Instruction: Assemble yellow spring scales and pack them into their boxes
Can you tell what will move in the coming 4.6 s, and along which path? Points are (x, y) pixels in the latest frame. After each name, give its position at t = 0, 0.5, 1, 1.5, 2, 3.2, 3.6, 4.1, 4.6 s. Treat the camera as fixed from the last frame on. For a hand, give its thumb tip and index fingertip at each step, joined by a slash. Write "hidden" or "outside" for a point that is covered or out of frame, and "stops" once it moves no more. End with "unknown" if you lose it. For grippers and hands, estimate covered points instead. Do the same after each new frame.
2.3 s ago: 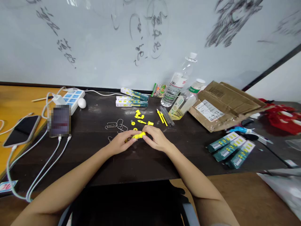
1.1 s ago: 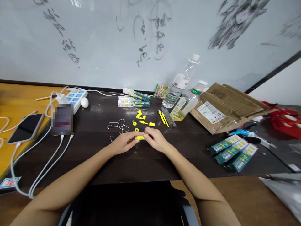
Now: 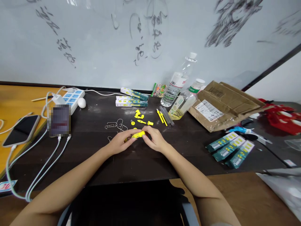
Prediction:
right hand: (143, 136)/(142, 134) (143, 136)/(142, 135) (142, 136)/(144, 138) (141, 135)/(148, 138) (143, 135)/(144, 138) (140, 136)/(141, 135) (139, 135)/(138, 131) stops

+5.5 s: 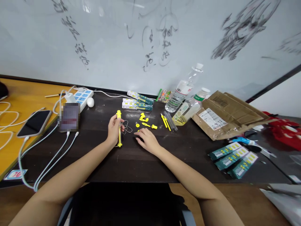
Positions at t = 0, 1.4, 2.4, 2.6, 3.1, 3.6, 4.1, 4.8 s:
yellow spring scale: (119, 129) (128, 140) (129, 141) (130, 141) (127, 140) (126, 138) (127, 139) (125, 145)
metal wire ring: (135, 134) (145, 130) hidden hidden (145, 128) (141, 129) (139, 132) (140, 136)
left hand: (121, 118)/(120, 115) (136, 130)/(135, 126) (138, 133)/(141, 125) (138, 134)/(141, 125) (136, 131)/(138, 125) (138, 131)/(134, 125) (138, 133)/(137, 127) (138, 137)/(139, 134)
right hand: (137, 138)/(135, 135) (145, 127)/(146, 129) (140, 131)/(138, 130) (140, 131)/(140, 131) (147, 127)/(147, 125) (145, 130)/(145, 128) (140, 132)/(139, 134) (140, 132)/(139, 133)

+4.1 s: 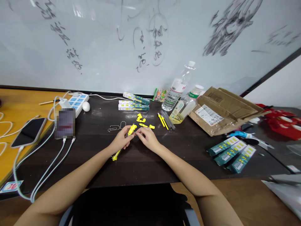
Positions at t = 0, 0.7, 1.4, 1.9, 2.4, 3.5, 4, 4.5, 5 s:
yellow spring scale: (124, 142) (123, 148) (123, 148) (124, 147) (124, 147) (123, 149) (123, 150) (124, 148) (124, 147)
metal wire ring: (136, 134) (137, 137) (137, 138) (137, 138) (138, 137) (137, 140) (137, 140) (138, 136) (139, 133)
left hand: (135, 135)/(133, 128) (136, 139)/(136, 136) (135, 136)/(137, 136) (136, 137)/(137, 134) (135, 136)/(137, 133) (136, 138)/(139, 134) (136, 138)/(138, 137) (135, 136)/(134, 137) (133, 131)/(133, 134)

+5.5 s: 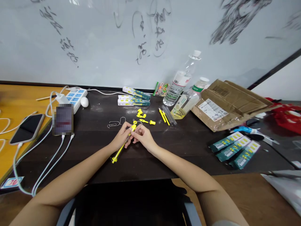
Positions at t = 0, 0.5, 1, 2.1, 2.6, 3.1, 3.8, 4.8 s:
left hand: (133, 128)/(132, 129) (133, 128)/(132, 130) (133, 129)/(134, 132) (136, 134)/(137, 121) (137, 135)/(138, 122) (137, 135)/(140, 125) (137, 136)/(136, 123) (137, 134)/(139, 124)
right hand: (131, 134)/(135, 132) (134, 129)/(138, 133) (134, 131)/(137, 134) (138, 131)/(135, 127) (138, 132)/(136, 128) (139, 133)/(136, 130) (136, 133)/(138, 131) (137, 128)/(135, 130)

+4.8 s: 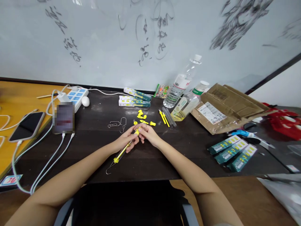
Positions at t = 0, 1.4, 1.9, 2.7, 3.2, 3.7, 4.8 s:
yellow spring scale: (127, 146) (137, 134) (146, 128) (145, 125) (149, 126) (146, 127) (148, 128)
left hand: (138, 134)/(139, 124) (140, 135)/(138, 133) (142, 141)/(142, 135) (141, 140)/(140, 132) (143, 144)/(144, 135) (142, 145)/(142, 132) (142, 146)/(142, 130)
right hand: (138, 129)/(135, 130) (142, 124)/(138, 125) (154, 115)/(145, 114) (145, 120)/(142, 121) (153, 115)/(148, 115) (146, 120)/(142, 120) (154, 114)/(148, 120)

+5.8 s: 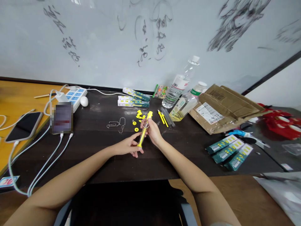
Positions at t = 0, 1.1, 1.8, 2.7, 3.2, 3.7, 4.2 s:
yellow spring scale: (145, 129) (131, 139) (130, 139) (131, 138) (139, 146) (138, 142) (139, 138)
green and white scale box: (222, 144) (222, 144) (216, 144) (162, 113) (162, 119) (159, 120) (169, 116)
left hand: (143, 148)/(143, 134) (137, 134)/(136, 134) (137, 134)/(136, 134) (135, 134)/(137, 132) (141, 149)/(146, 142) (140, 145)/(145, 136) (137, 141)/(144, 131)
right hand: (148, 118)/(141, 122) (207, 151)/(206, 143) (197, 141)/(190, 139) (162, 112)/(158, 116) (154, 119)/(155, 123) (153, 120)/(153, 121) (160, 118)/(159, 120)

